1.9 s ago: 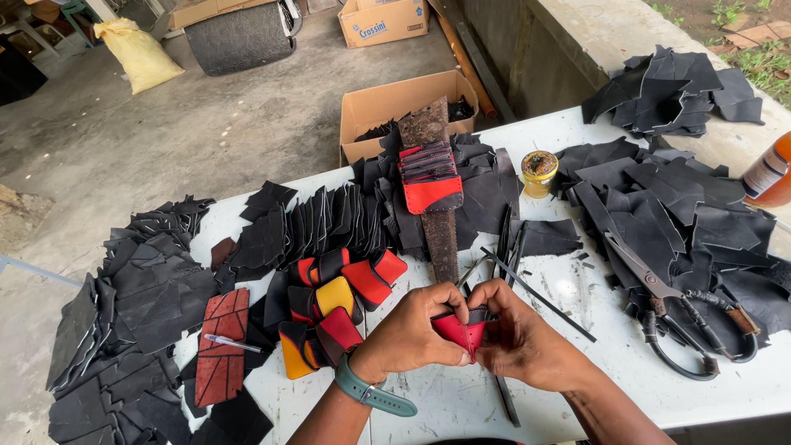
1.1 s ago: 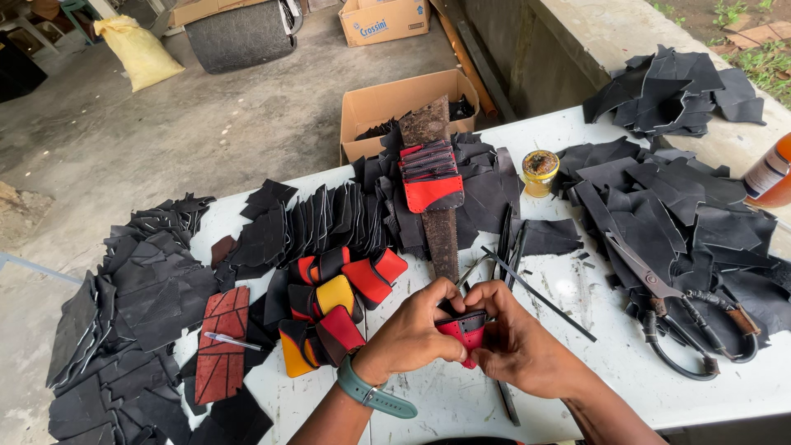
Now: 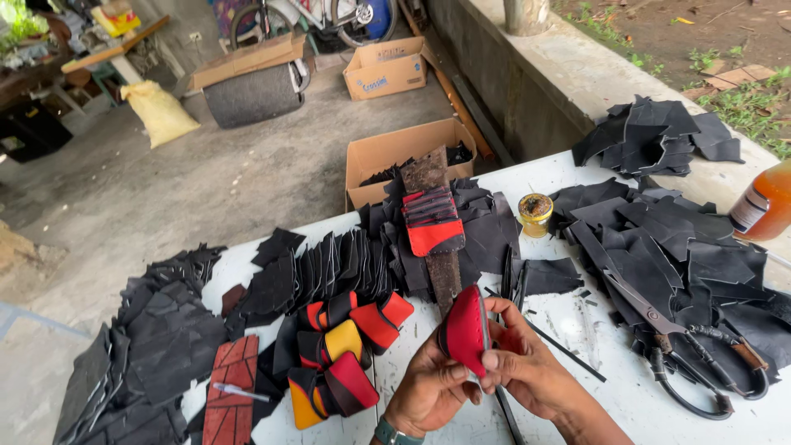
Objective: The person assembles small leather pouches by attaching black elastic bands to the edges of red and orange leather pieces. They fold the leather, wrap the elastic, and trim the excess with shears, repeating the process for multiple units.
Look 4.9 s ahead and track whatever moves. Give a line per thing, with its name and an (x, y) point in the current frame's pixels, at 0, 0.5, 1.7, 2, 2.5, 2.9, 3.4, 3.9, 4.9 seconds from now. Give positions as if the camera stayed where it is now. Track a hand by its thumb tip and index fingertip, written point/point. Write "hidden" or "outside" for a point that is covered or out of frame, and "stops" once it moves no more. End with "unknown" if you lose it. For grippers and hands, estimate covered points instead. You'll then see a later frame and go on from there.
red leather pouch: (467, 329) (458, 347) (471, 373) (473, 382) (473, 433) (480, 424) (481, 414) (478, 414) (487, 411)
left hand: (461, 363)/(470, 320) (454, 339)/(455, 303) (465, 350)/(464, 329) (467, 356)/(466, 335) (462, 436)/(466, 424) (481, 440)/(483, 427) (480, 427)/(464, 418) (478, 437)/(473, 425) (479, 396)/(478, 397)
right hand: (485, 358)/(477, 309) (470, 359)/(461, 315) (482, 352)/(472, 338) (484, 361)/(478, 353) (486, 432)/(469, 394) (495, 432)/(487, 404) (492, 424)/(509, 402) (491, 444)/(501, 439) (501, 393)/(508, 411)

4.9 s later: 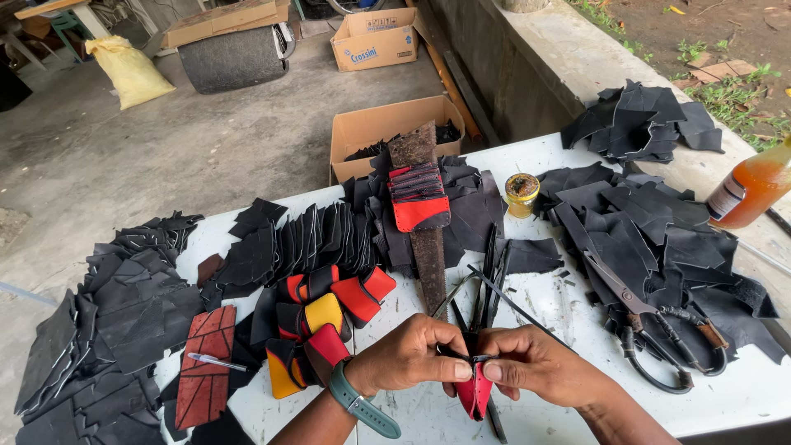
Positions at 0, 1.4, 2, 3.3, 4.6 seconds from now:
red leather pouch: (472, 384) (464, 369) (455, 345) (449, 355) (449, 361)
left hand: (466, 370)/(463, 371) (458, 387)/(438, 369) (445, 333)/(448, 311) (452, 371)/(446, 329) (453, 395)/(449, 345)
right hand: (487, 368)/(492, 385) (481, 395)/(467, 365) (478, 340)/(468, 314) (470, 375)/(462, 340) (462, 394)/(458, 338)

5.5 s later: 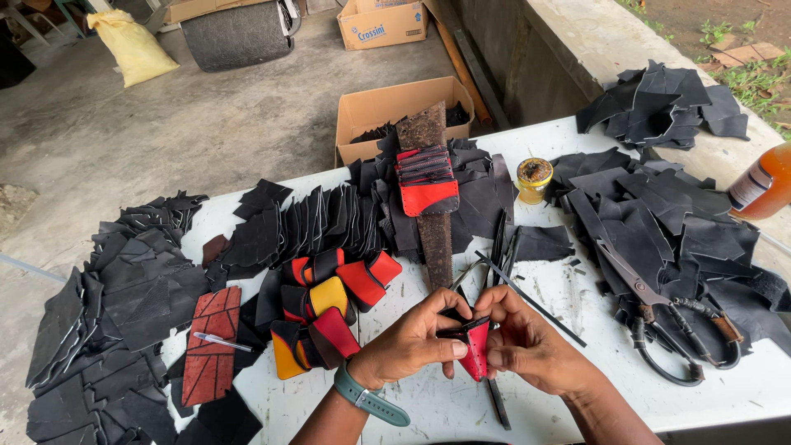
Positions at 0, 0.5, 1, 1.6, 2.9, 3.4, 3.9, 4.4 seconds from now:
red leather pouch: (471, 346) (468, 350) (454, 335) (459, 333) (468, 351) (438, 363) (431, 373) (461, 334)
black elastic strip: (530, 300) (530, 300) (530, 300) (530, 300) (530, 300) (530, 300) (524, 291) (501, 285)
left hand: (462, 348)/(468, 318) (457, 354)/(461, 322) (434, 303)/(447, 290) (443, 327)/(447, 302) (446, 355)/(453, 337) (426, 352)/(435, 351) (423, 341)/(430, 348) (458, 298)/(461, 308)
right hand: (489, 359)/(480, 309) (479, 351)/(474, 317) (474, 361)/(467, 290) (466, 376)/(458, 305) (478, 379)/(457, 332) (511, 313)/(514, 291) (505, 287)/(513, 281) (502, 295)/(505, 289)

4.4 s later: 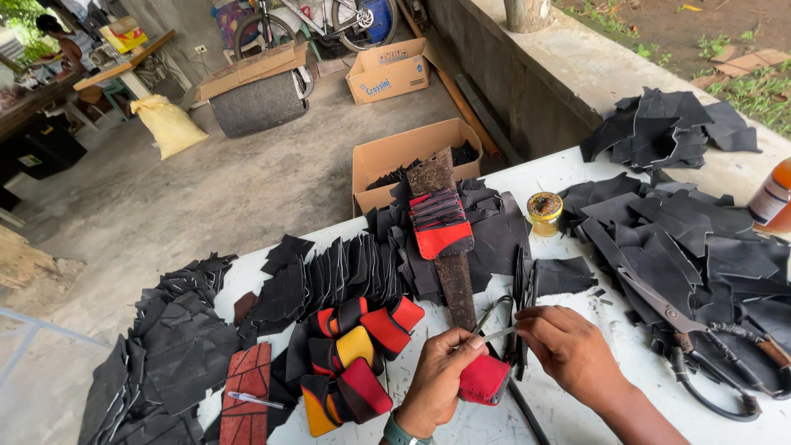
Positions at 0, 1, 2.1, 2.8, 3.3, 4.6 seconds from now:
red leather pouch: (483, 377) (458, 315) (465, 339) (464, 337) (467, 334) (465, 347)
black elastic strip: (509, 330) (494, 376) (549, 395) (540, 347) (523, 350) (544, 338)
left hand: (476, 339)/(481, 350) (475, 328)/(481, 334) (462, 346)/(463, 324) (445, 340)/(453, 326) (459, 345)/(463, 329) (463, 364)/(453, 353)
right hand: (520, 335)/(523, 328) (512, 394)/(500, 394) (507, 338)/(502, 336) (495, 330)/(498, 323) (486, 347)/(503, 328) (493, 350)/(492, 345)

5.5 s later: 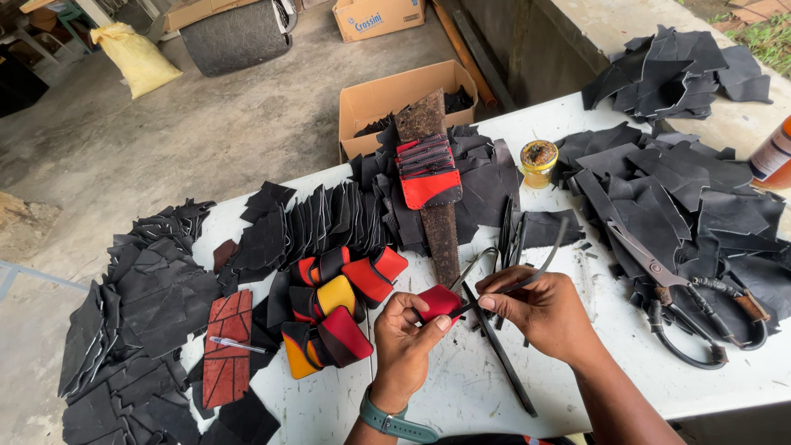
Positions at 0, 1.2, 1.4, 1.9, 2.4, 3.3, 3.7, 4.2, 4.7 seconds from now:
red leather pouch: (439, 305) (451, 300) (451, 305) (453, 308) (446, 311) (439, 331) (457, 321) (446, 317) (455, 328)
black elastic strip: (517, 284) (517, 313) (488, 296) (492, 298) (479, 303) (473, 337) (471, 324) (466, 319) (470, 334)
left hand: (444, 319)/(428, 308) (453, 333)/(431, 301) (444, 337)/(427, 305) (445, 335)/(428, 310) (455, 313)/(432, 298) (428, 356)/(411, 324) (433, 361)/(443, 291) (452, 348)/(441, 286) (450, 361)/(446, 296)
right hand: (483, 303)/(484, 298) (463, 331)/(464, 323) (478, 313)/(478, 307) (475, 303)/(480, 300) (466, 308)/(471, 305) (478, 333)/(476, 333) (468, 341)/(469, 332) (475, 342)/(472, 329) (484, 321)/(485, 321)

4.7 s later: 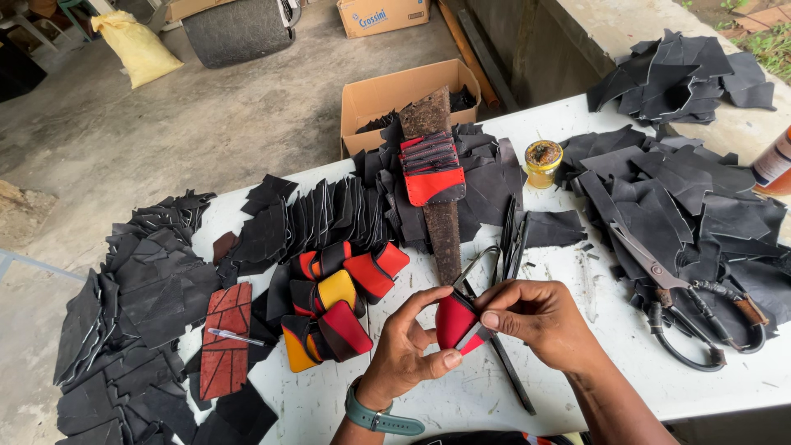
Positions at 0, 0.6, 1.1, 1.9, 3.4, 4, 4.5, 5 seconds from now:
red leather pouch: (459, 324) (459, 324) (458, 330) (463, 322) (452, 320) (454, 299) (454, 329) (453, 322)
black elastic strip: (473, 330) (472, 330) (478, 335) (486, 312) (480, 315) (465, 304) (479, 329) (472, 326)
left hand: (454, 357)/(450, 291) (454, 357)/(452, 291) (456, 366)/(466, 298) (451, 360)/(465, 292) (442, 360)/(455, 292) (479, 336)/(454, 285) (479, 360)/(463, 302) (469, 324)/(454, 281)
right hand: (488, 317)/(489, 318) (483, 315)/(484, 310) (477, 340)/(469, 277) (451, 353)/(451, 301) (454, 358)/(443, 301) (501, 276)/(470, 269) (489, 290)/(447, 290) (490, 278)/(451, 278)

